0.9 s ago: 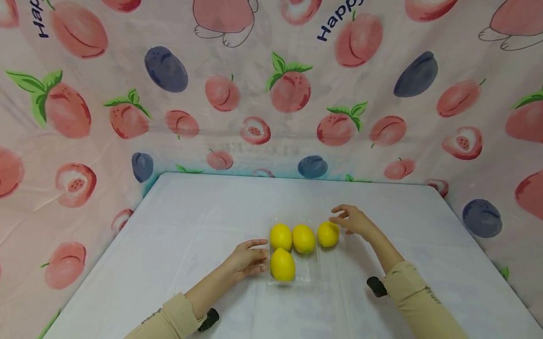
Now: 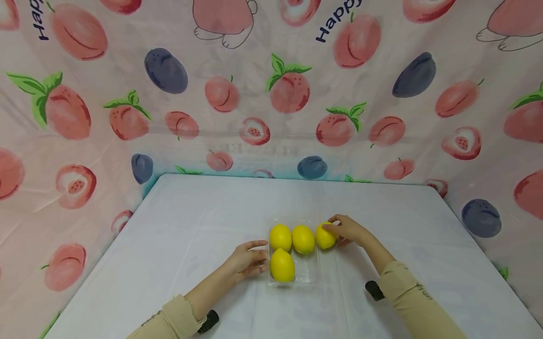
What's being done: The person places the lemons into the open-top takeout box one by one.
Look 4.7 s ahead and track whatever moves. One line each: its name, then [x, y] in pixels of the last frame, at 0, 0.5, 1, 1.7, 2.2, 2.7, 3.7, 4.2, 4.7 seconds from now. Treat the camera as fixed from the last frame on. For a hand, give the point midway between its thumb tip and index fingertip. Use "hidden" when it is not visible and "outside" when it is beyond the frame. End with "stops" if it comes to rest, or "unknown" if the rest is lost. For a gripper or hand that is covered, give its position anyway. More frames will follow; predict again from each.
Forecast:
yellow lemon: [326, 235] [327, 238] [330, 239] [335, 239] [333, 238] [322, 244] [310, 258] [307, 262] [306, 266]
right hand: [327, 226] [327, 227] [331, 227] [335, 226] [331, 226] [320, 232] [305, 246] [301, 253] [302, 257]

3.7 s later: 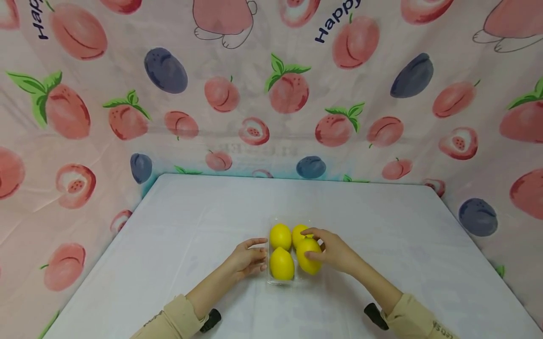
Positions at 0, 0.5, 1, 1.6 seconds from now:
right hand: [305, 245] [300, 252] [301, 256] [299, 257]

